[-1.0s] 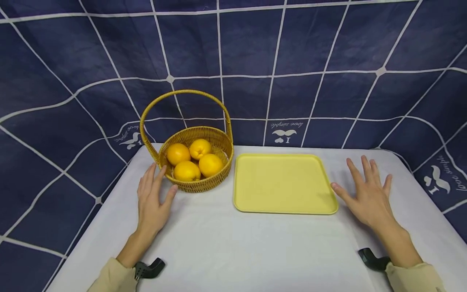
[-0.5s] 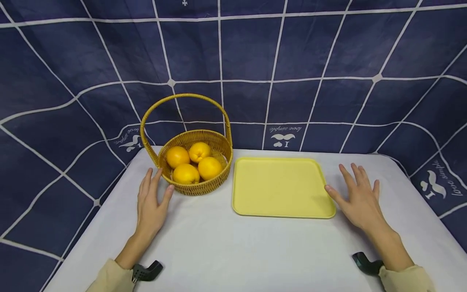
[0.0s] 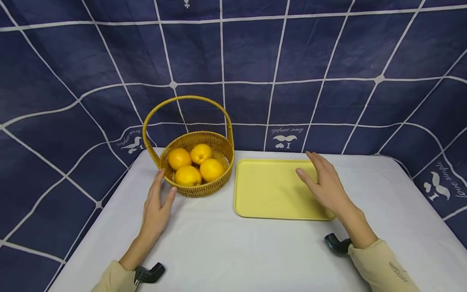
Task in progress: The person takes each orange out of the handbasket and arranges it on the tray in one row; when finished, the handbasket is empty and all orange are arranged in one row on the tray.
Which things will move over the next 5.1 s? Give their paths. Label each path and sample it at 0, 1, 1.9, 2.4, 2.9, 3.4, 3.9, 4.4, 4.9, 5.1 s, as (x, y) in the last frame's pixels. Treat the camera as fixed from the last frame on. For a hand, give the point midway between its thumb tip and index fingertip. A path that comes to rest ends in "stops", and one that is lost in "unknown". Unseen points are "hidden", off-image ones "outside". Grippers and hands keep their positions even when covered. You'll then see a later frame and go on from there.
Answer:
orange: (212, 170) (212, 170) (211, 168) (209, 164) (212, 159) (229, 153) (247, 158) (247, 162) stops
right hand: (303, 162) (226, 149) (204, 170) (201, 169) (207, 157) (225, 148) (245, 153) (246, 156) (248, 152) (247, 149)

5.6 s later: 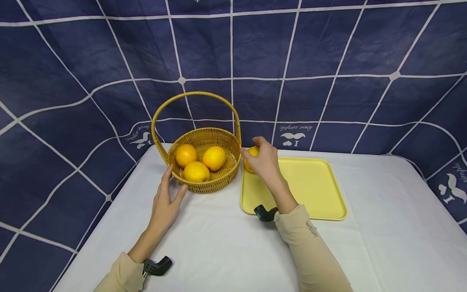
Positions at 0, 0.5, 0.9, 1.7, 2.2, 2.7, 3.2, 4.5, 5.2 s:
orange: (196, 173) (196, 173) (196, 173) (194, 171) (194, 169) (204, 156) (243, 143) (274, 160) (274, 161)
right hand: (245, 144) (230, 149) (209, 158) (185, 167) (185, 165) (197, 150) (240, 135) (275, 153) (276, 139)

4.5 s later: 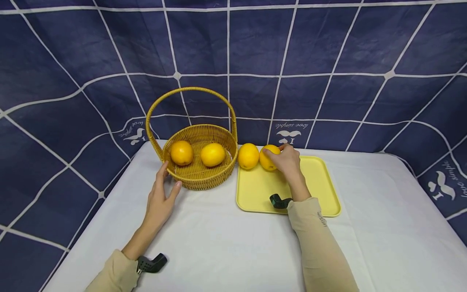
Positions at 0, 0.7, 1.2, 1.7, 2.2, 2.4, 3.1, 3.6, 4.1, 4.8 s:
orange: (212, 155) (212, 155) (212, 155) (212, 155) (212, 155) (211, 156) (211, 157) (211, 150) (232, 150) (271, 138)
right hand: (271, 150) (273, 137) (257, 134) (234, 143) (210, 147) (203, 147) (200, 158) (203, 149) (224, 147) (268, 130)

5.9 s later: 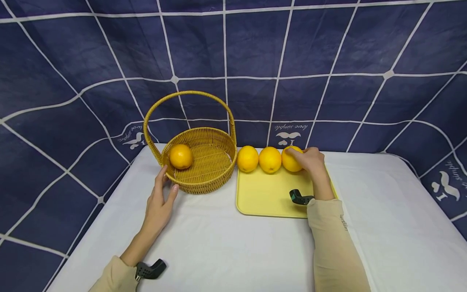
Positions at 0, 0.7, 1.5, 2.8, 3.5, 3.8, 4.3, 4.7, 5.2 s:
right hand: (294, 155) (297, 148) (285, 132) (227, 150) (196, 146) (185, 144) (178, 149) (173, 152) (177, 149)

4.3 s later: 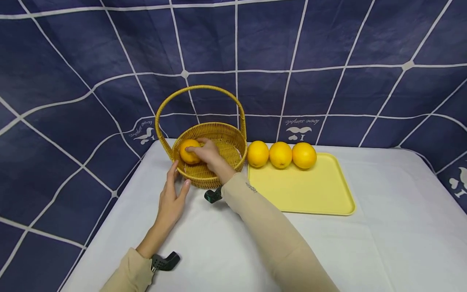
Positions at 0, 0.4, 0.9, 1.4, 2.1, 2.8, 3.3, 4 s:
darker orange: (190, 152) (189, 153) (195, 151) (211, 152) (243, 150) (299, 149) (328, 147) (330, 159)
right hand: (188, 144) (183, 148) (188, 145) (205, 145) (239, 144) (298, 141) (330, 140) (332, 153)

